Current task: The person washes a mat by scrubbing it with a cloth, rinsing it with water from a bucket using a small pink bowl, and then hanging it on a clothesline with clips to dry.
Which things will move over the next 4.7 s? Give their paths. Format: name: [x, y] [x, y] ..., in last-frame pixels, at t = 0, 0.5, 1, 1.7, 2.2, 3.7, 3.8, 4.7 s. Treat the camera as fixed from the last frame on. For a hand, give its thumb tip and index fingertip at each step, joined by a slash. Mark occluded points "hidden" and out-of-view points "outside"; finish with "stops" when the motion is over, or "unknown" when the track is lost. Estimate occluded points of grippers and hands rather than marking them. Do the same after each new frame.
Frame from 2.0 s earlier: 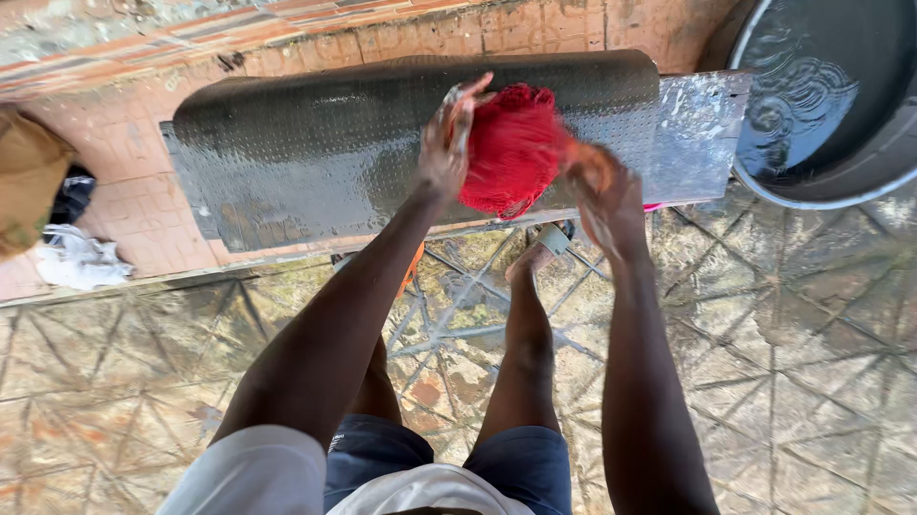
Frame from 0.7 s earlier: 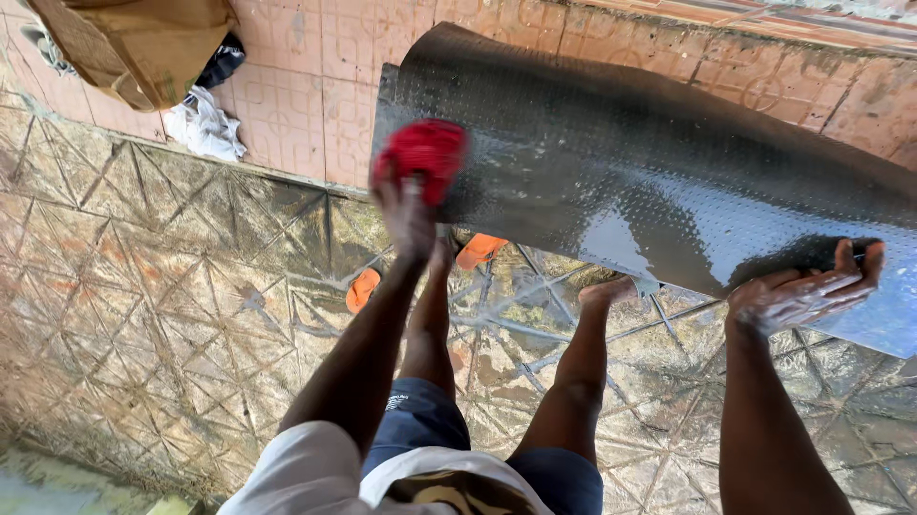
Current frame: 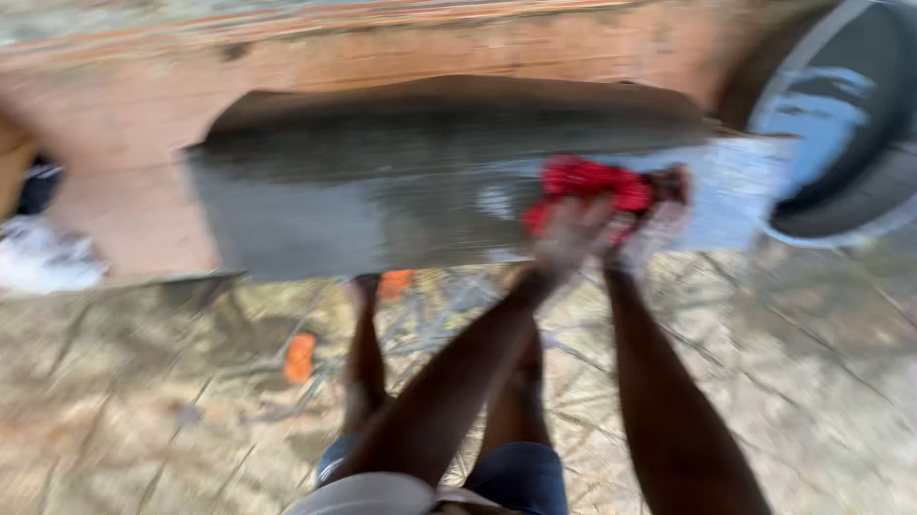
red mesh scrubbing cloth: [585, 190] [329, 187] [614, 188] [539, 171] [524, 183] [642, 195] [644, 199] [617, 291]
black rubber mat: [451, 175] [493, 171] [494, 177] [481, 155] [480, 148] [451, 298] [455, 312] [453, 309]
left hand: [531, 212]/[552, 188] [320, 198]/[292, 182] [617, 241]/[632, 193] [466, 197]/[473, 163] [467, 198]/[471, 163] [251, 242]/[210, 223] [248, 250]/[208, 229] [322, 312]/[285, 311]
right hand: [625, 205]/[660, 169] [659, 199]/[667, 171] [626, 181]/[675, 164] [503, 198]/[535, 154] [503, 212]/[503, 164] [664, 199]/[741, 167] [668, 202]/[745, 171] [674, 277]/[686, 266]

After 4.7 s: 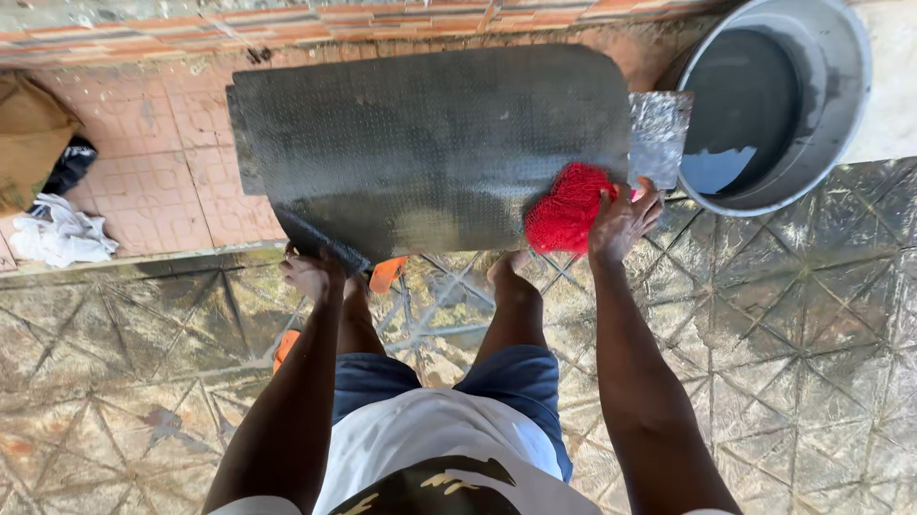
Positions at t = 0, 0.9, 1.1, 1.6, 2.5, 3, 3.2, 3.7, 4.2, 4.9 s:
red mesh scrubbing cloth: [570, 209] [465, 139] [424, 143] [439, 82] [453, 108] [454, 137] [439, 155] [457, 178] [449, 155] [436, 100]
black rubber mat: [437, 150] outside stops
left hand: [324, 248]/[293, 244] [417, 195]/[404, 166] [361, 185]/[373, 186] [363, 224]/[379, 177] [383, 163]/[415, 149] [425, 209]/[445, 187] [431, 259]/[440, 219] [418, 269]/[434, 287] [469, 243]/[479, 248] [438, 186]/[424, 188]
right hand: [611, 189]/[619, 180] [542, 185]/[535, 173] [495, 210]/[488, 197] [408, 200]/[410, 151] [454, 178]/[436, 135] [434, 159]/[436, 107] [425, 176]/[413, 148] [488, 294]/[413, 184] [382, 168]/[405, 180] [372, 126]/[392, 135]

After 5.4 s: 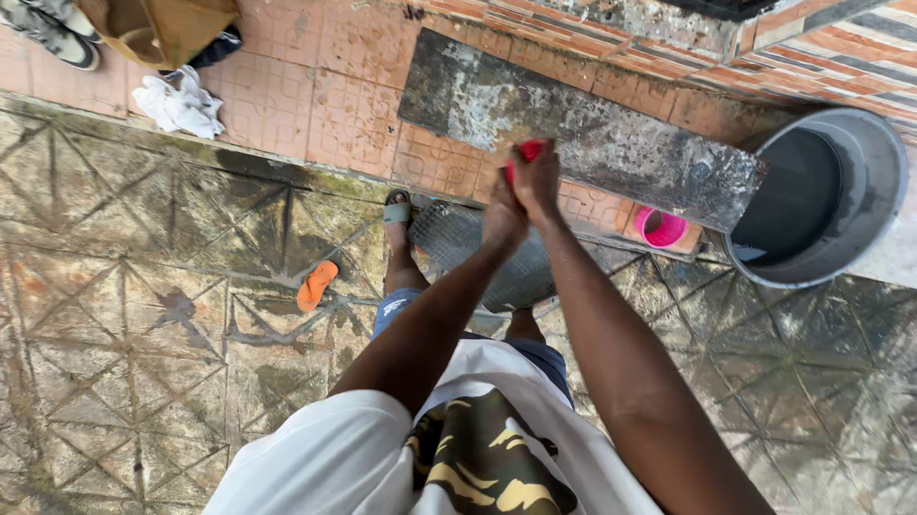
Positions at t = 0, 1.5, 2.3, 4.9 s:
red mesh scrubbing cloth: [524, 157] [313, 121] stops
black rubber mat: [480, 257] [480, 257] [492, 260] [579, 185]
left hand: [527, 190]/[508, 174] [444, 220]/[438, 198] [528, 311]/[523, 303] [641, 233]/[644, 197]
right hand: [513, 146]/[533, 143] [474, 228]/[476, 228] [545, 286]/[552, 293] unknown

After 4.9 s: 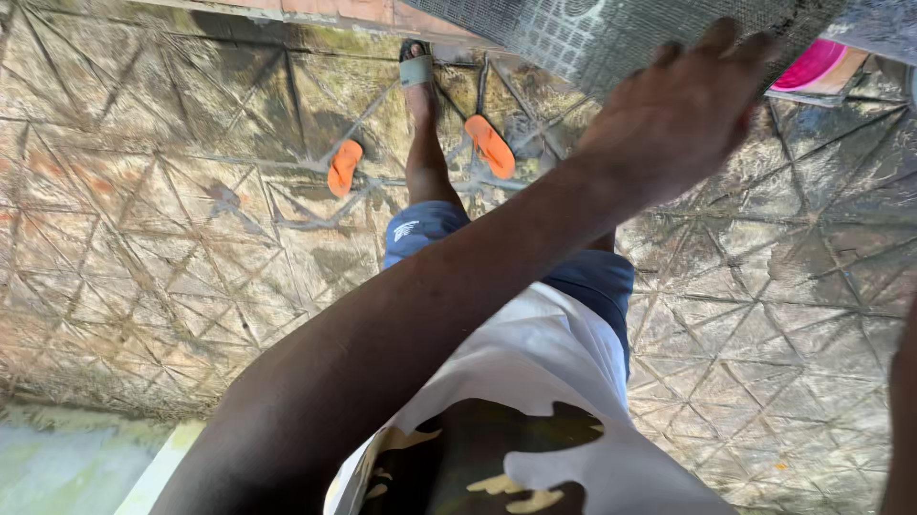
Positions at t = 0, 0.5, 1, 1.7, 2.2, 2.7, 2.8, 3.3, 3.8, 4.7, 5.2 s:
black rubber mat: [630, 31] outside outside outside stops
small pink plastic bowl: [805, 64] [805, 64] [805, 64] [792, 67] [916, 232] [846, 120] [488, 117] [488, 117] [488, 117] [472, 161] [495, 179]
left hand: [748, 115]/[770, 40] [691, 17]/outside [849, 81]/[905, 66] [883, 96]/outside [902, 89]/outside [830, 162]/[831, 136] [782, 168]/[775, 146] [726, 184]/[713, 175] [653, 205]/[639, 199] [483, 175]/[454, 175] [484, 192]/[481, 194]

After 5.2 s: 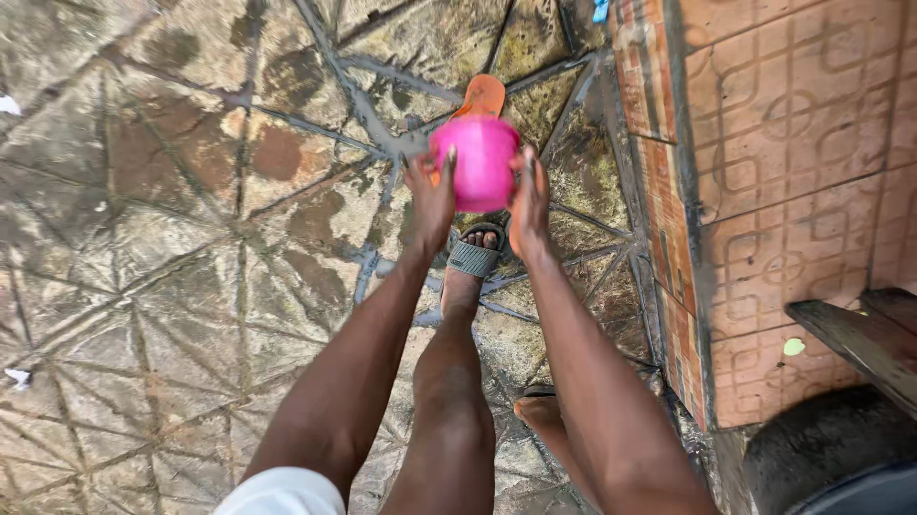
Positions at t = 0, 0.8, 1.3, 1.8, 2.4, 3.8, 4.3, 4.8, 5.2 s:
small pink plastic bowl: [476, 163] outside outside [828, 486] outside outside outside outside outside
left hand: [449, 158]/[430, 158] outside outside outside outside outside outside outside outside
right hand: [531, 156]/[514, 157] outside outside [817, 506]/[813, 481] outside outside outside outside outside

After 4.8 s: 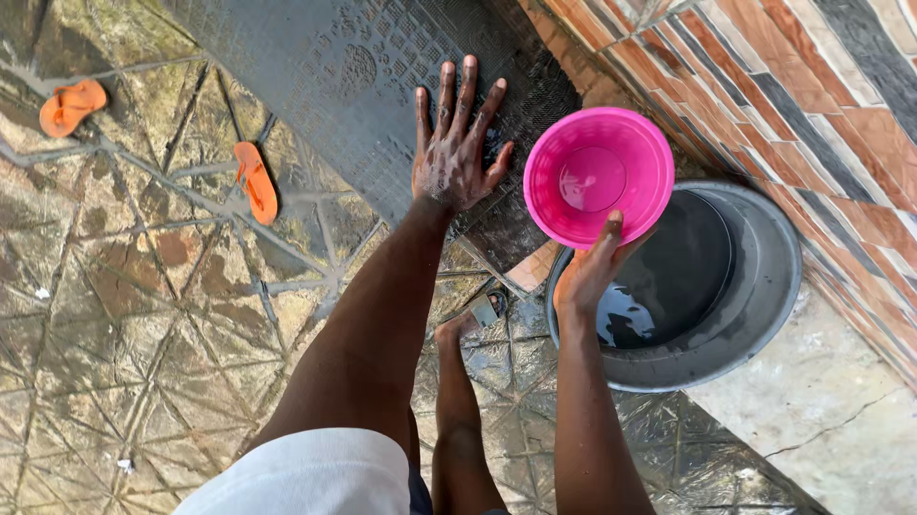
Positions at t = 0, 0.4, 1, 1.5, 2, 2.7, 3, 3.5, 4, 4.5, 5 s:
small pink plastic bowl: [598, 177] [652, 259] [631, 330] [612, 292] [519, 256] outside outside outside outside outside outside
left hand: [512, 145]/[505, 81] [513, 141]/[500, 75] [564, 333]/[579, 308] [566, 336]/[580, 315] [468, 273]/[464, 181] [142, 23]/outside outside outside outside outside outside
right hand: [614, 214]/[661, 213] [669, 297]/[700, 280] [605, 318]/[656, 337] [605, 316]/[630, 311] [559, 279]/[562, 247] outside outside outside outside outside outside

